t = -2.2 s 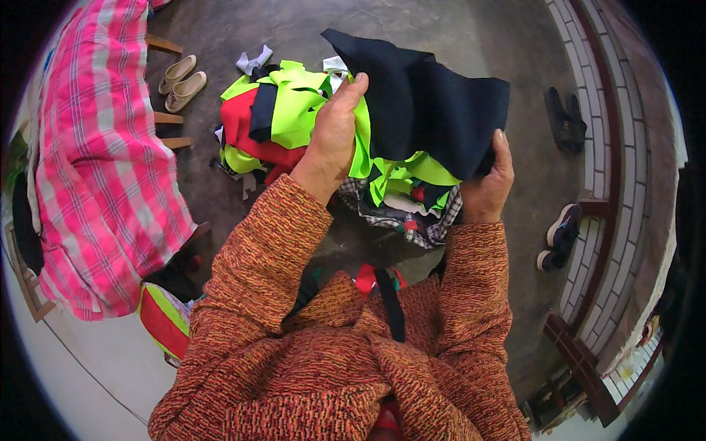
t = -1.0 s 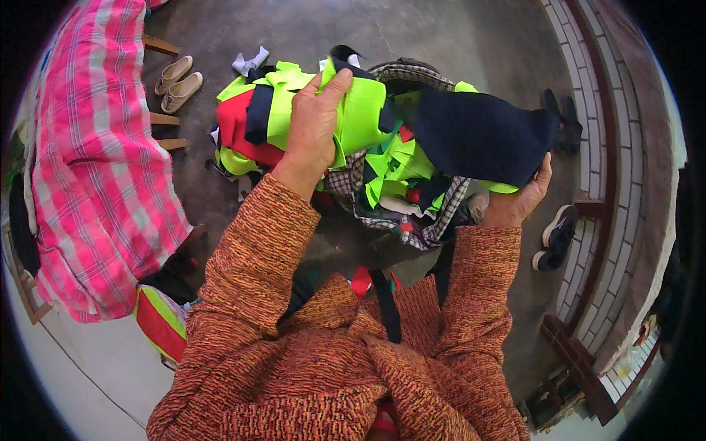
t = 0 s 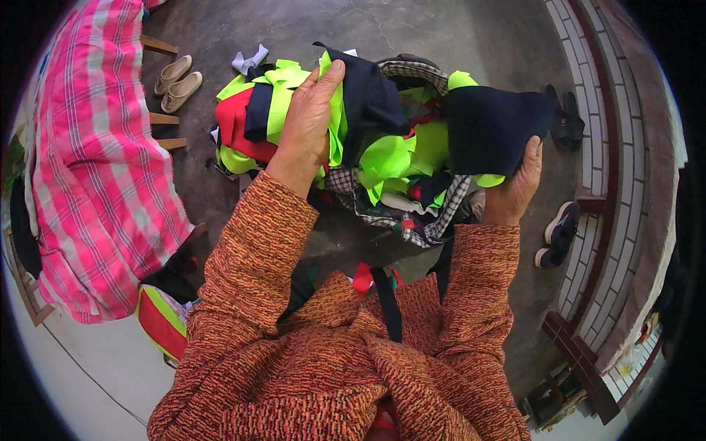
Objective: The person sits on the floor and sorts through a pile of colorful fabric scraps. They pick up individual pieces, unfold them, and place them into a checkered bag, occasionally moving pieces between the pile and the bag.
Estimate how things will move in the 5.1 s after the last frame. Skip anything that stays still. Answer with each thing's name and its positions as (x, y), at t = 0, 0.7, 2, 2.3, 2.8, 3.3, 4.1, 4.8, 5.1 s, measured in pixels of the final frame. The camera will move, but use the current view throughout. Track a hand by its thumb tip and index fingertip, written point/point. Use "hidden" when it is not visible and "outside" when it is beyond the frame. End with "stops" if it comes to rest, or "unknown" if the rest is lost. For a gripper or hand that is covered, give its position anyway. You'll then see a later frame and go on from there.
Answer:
navy fabric piece: (494, 129) (437, 118) (432, 134) (429, 132) (445, 118) (444, 123) (457, 118) (377, 92) (375, 89)
neon green and navy fabric scraps: (351, 105) (370, 127) (374, 115) (362, 93) (387, 113) (358, 99) (373, 116) (398, 117) (395, 125)
neon green fabric piece: (488, 179) hidden hidden (446, 176) (474, 121) (446, 180) (453, 175) (429, 119) (440, 126)
left hand: (339, 60)/(346, 61) (372, 77)/(380, 78) (408, 113)/(405, 101) (395, 101)/(389, 83) (412, 135)/(409, 122) (334, 64)/(360, 65) (347, 70)/(359, 75) (406, 123)/(404, 102) (391, 114)/(387, 92)
right hand: (536, 139)/(526, 119) (405, 151)/(421, 124) (468, 128)/(449, 122) (479, 131)/(466, 126) (409, 152)/(427, 135) (480, 127)/(467, 118) (486, 128)/(478, 115) (403, 161)/(445, 104) (441, 141)/(461, 110)

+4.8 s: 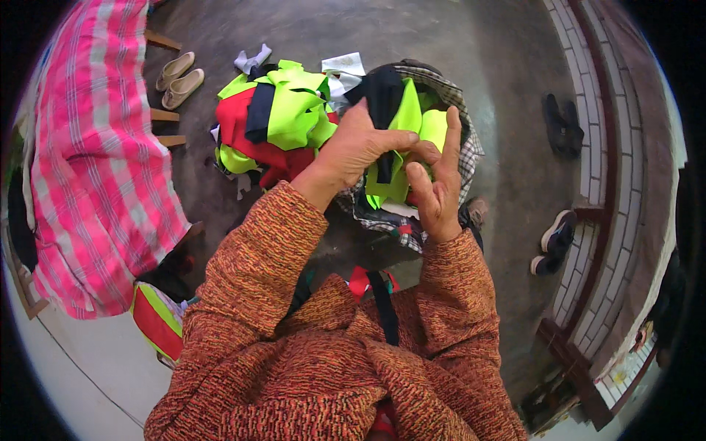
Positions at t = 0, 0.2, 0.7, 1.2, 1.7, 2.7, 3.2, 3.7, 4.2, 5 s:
navy fabric piece: (382, 97) (379, 94) (220, 79) (260, 93) stops
neon green and navy fabric scraps: (404, 123) (403, 131) (270, 83) (279, 120) stops
neon green fabric piece: (435, 128) (444, 135) (456, 145) (436, 142) (434, 154) (425, 144) (420, 123) (348, 106) (333, 99) (351, 122)
neon green fabric scraps: hidden hidden hidden hidden hidden hidden hidden (362, 169) (392, 164) (404, 175)
left hand: (411, 130)/(410, 109) (396, 120)/(394, 98) (246, 81)/(230, 73) (327, 80)/(319, 63) (414, 156)/(420, 126) (429, 141)/(431, 133) (400, 102)/(414, 103) (309, 54)/(331, 51) (285, 47)/(313, 39) (305, 56)/(330, 52)
right hand: (406, 168)/(450, 113) (445, 149)/(466, 119) (470, 139)/(484, 118) (488, 143)/(476, 122) (504, 150)/(478, 118) (445, 141)/(442, 127) (471, 135)/(458, 123) (452, 137)/(456, 129) (389, 170)/(424, 144) (435, 185)/(441, 165)

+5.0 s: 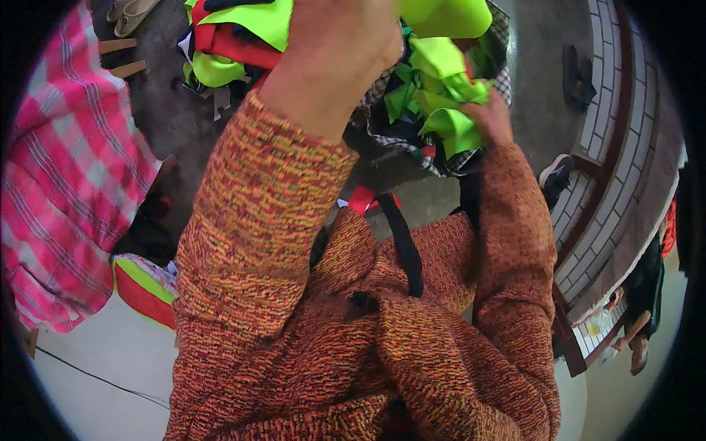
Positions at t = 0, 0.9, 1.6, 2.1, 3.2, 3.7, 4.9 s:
neon green fabric piece: (443, 15) (450, 30) (459, 22) (452, 41) (459, 46) (458, 57) outside
neon green fabric scraps: (450, 94) (542, 121) (614, 123) (557, 47) (629, 119) (514, 36) outside
left hand: outside outside outside outside/(480, 9) (464, 23)/(460, 8) outside/(480, 0) outside
right hand: (461, 105)/(468, 83) (527, 97)/(528, 88) (556, 90)/(561, 75) (480, 98)/(487, 77) (565, 100)/(570, 101) (454, 108)/(452, 98) (397, 87)/(396, 63)

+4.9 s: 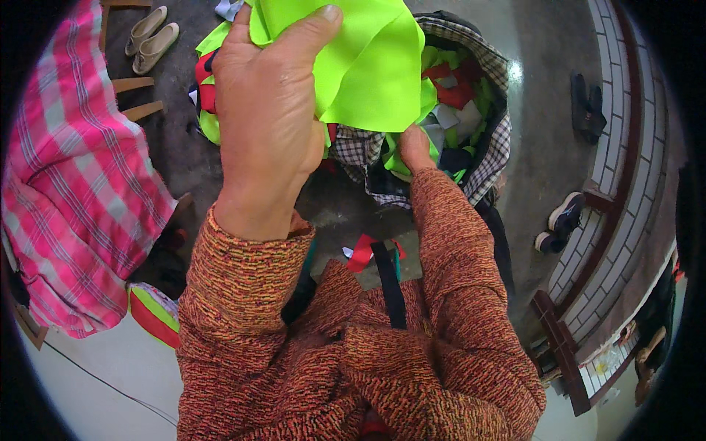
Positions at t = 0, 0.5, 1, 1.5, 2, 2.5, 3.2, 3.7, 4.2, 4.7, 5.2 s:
neon green fabric piece: (370, 66) (384, 59) (380, 58) (409, 71) (377, 30) (413, 50) (429, 92) (279, 36) (261, 68) stops
neon green fabric scraps: (373, 66) (381, 74) (393, 69) (429, 88) (402, 43) (436, 69) (448, 103) (283, 44) (257, 81) hidden hidden
neon green fabric piece: (406, 149) (441, 143) (473, 132) (446, 123) (421, 116) (421, 117) (435, 101) (285, 42) (261, 68) stops
left hand: (335, 12)/outside (356, 11)/outside (392, 45)/(377, 7) (444, 93)/(455, 86) (426, 79)/(419, 46) (452, 116)/(451, 81) (441, 100)/(452, 86) (234, 4)/outside (159, 35)/(123, 41) outside (319, 15)/outside
right hand: (401, 138)/(399, 114) (458, 165)/(454, 143) (503, 156)/(505, 127) (445, 175)/(455, 151) (444, 191)/(449, 166) (475, 151)/(469, 135) (401, 237)/(416, 220) (494, 179)/(488, 172) (524, 156)/(513, 146) (444, 125)/(453, 121) (431, 115)/(470, 106)

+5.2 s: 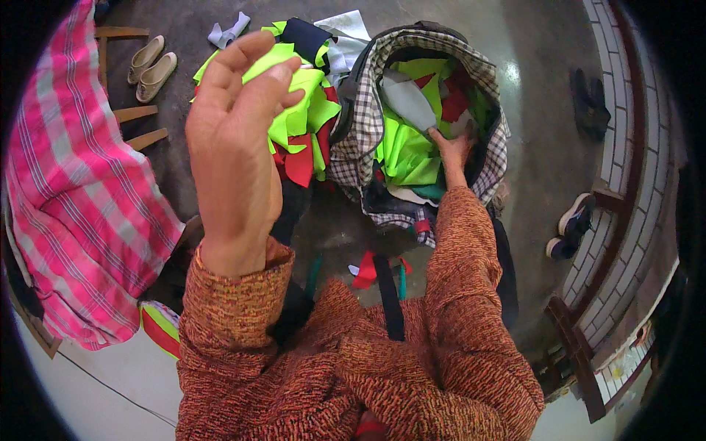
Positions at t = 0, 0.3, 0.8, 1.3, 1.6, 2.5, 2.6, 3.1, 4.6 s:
red fabric strip: (456, 97) (456, 97) (420, 100) (478, 98) (424, 109) (506, 170) (515, 185) (500, 176) (486, 198)
neon green fabric piece: hidden hidden (454, 126) (455, 126) (477, 125) (502, 109) (504, 138) (448, 155) (418, 112)
left hand: (275, 62)/(272, 40) (290, 76)/(290, 48) (326, 76)/(332, 55) (347, 87)/(360, 73) (382, 97)/(390, 88) (473, 166)/(411, 48) (481, 177)/(424, 55) (486, 168)/(475, 141) (372, 57)/(423, 32)
right hand: (429, 130)/(468, 118) (423, 131)/(456, 110) (419, 145)/(421, 120) (480, 166)/(495, 148) (460, 162)/(460, 145) (558, 171)/(548, 144) (562, 178)/(545, 149) (528, 150)/(513, 127) (514, 195)/(516, 125)

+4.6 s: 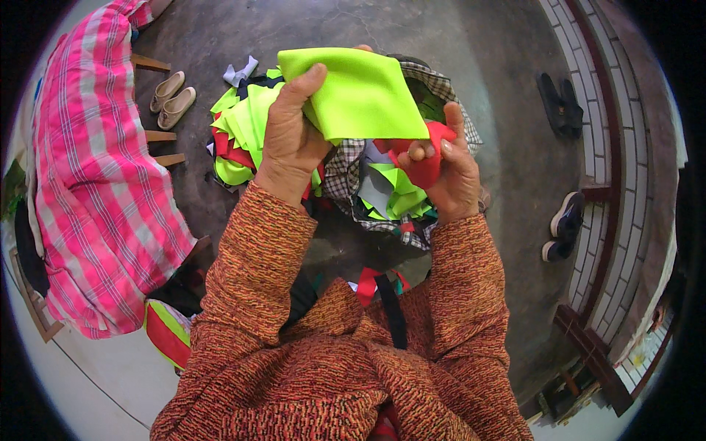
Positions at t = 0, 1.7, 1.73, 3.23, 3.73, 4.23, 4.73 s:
red fabric strip: (425, 154) (434, 153) (430, 156) (233, 117) (176, 130) (227, 130) (236, 131)
neon green fabric piece: (355, 94) (391, 129) (379, 127) (204, 91) (142, 124) (209, 129) (233, 121)
left hand: (323, 65)/(356, 53) (383, 140)/(384, 123) (379, 135)/(381, 118) (169, 92)/(163, 80) (117, 138)/(106, 143) (167, 119)/(164, 121) (196, 77)/(188, 71)
right hand: (445, 147)/(441, 103) (437, 122)/(432, 107) (439, 120)/(433, 108) (365, 195)/(360, 180) (369, 195)/(365, 177) (369, 195)/(364, 175) (364, 199)/(357, 180)

